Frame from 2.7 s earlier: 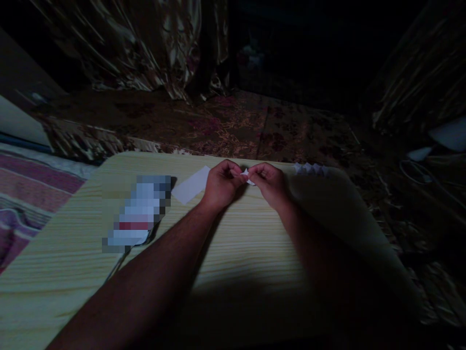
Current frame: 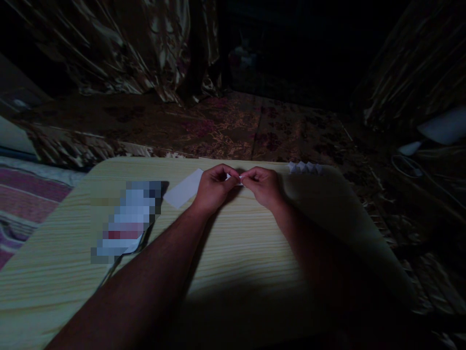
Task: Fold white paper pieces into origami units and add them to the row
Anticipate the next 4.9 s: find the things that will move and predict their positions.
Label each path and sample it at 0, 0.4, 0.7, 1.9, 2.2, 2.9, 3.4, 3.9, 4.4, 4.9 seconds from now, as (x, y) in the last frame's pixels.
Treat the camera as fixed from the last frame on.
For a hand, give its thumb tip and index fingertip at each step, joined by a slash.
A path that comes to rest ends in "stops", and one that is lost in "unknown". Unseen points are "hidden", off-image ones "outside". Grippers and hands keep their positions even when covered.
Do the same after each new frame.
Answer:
left hand: (241, 179)/(238, 177) (240, 177)/(237, 177) (243, 179)/(239, 174) (241, 177)/(238, 174) (239, 177)/(235, 168) (239, 179)/(229, 175) (242, 179)/(233, 165) (238, 176)/(230, 164) (239, 177)/(233, 168) (239, 178)/(236, 171)
right hand: (242, 178)/(241, 178) (242, 177)/(241, 177) (242, 176)/(243, 176) (244, 176)/(244, 178) (243, 177)/(243, 178) (241, 180)/(242, 182) (244, 173)/(247, 173) (242, 177)/(244, 178) (243, 176)/(245, 178) (244, 176)/(244, 166)

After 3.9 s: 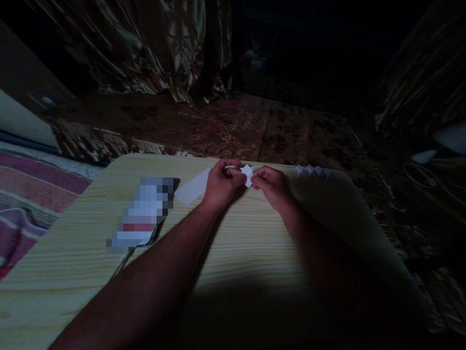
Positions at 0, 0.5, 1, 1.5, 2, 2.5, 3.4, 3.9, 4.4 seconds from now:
white paper origami unit: (248, 175) (248, 175) (250, 177) (250, 182) stops
left hand: (247, 176)/(239, 164) (248, 178)/(243, 169) (249, 178)/(245, 171) (250, 180)/(249, 173) (249, 181)/(249, 175) stops
right hand: (251, 178)/(252, 179) (252, 176)/(253, 179) (253, 177)/(253, 167) (253, 179)/(253, 174) (253, 179)/(254, 175) (253, 181)/(252, 174) (254, 179)/(251, 174) (255, 179)/(252, 176) (252, 178)/(251, 179)

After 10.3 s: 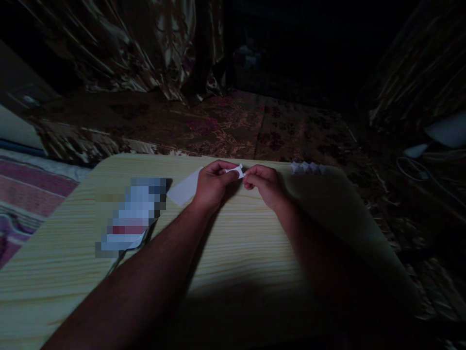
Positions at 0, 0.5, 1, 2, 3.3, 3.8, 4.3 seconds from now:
white paper origami unit: (237, 171) (238, 172) (238, 172) (239, 173) (241, 178) stops

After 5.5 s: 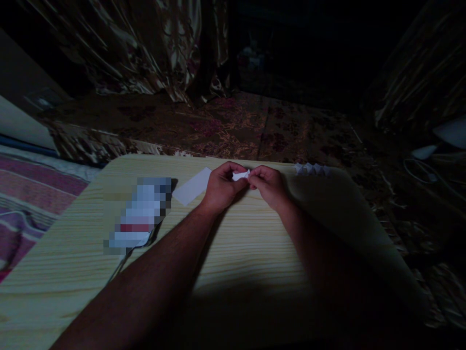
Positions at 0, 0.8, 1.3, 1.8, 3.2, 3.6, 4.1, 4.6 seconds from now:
left hand: (250, 181)/(245, 173) (245, 176)/(242, 173) (245, 176)/(243, 170) (246, 176)/(242, 171) (242, 176)/(242, 164) (236, 171)/(240, 167) (238, 169)/(237, 168) (243, 172)/(239, 176)

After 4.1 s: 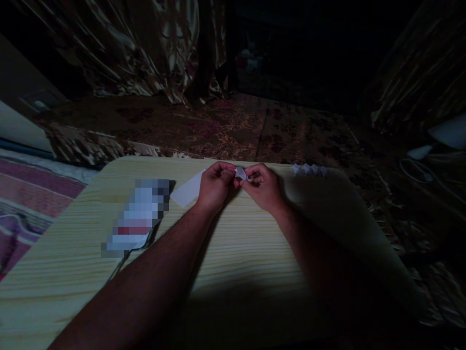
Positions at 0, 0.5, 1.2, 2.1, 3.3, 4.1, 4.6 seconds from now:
white paper origami unit: (240, 173) (244, 171) (243, 171) (250, 165) (337, 168) stops
left hand: (236, 170)/(235, 169) (241, 174)/(237, 177) (239, 172)/(237, 175) (246, 181)/(248, 179) (253, 188)/(253, 184) stops
right hand: (244, 181)/(247, 175) (246, 178)/(251, 173) (245, 179)/(250, 174) (253, 173)/(258, 167) (338, 172)/(340, 171) (341, 176)/(337, 171) (342, 176)/(338, 170)

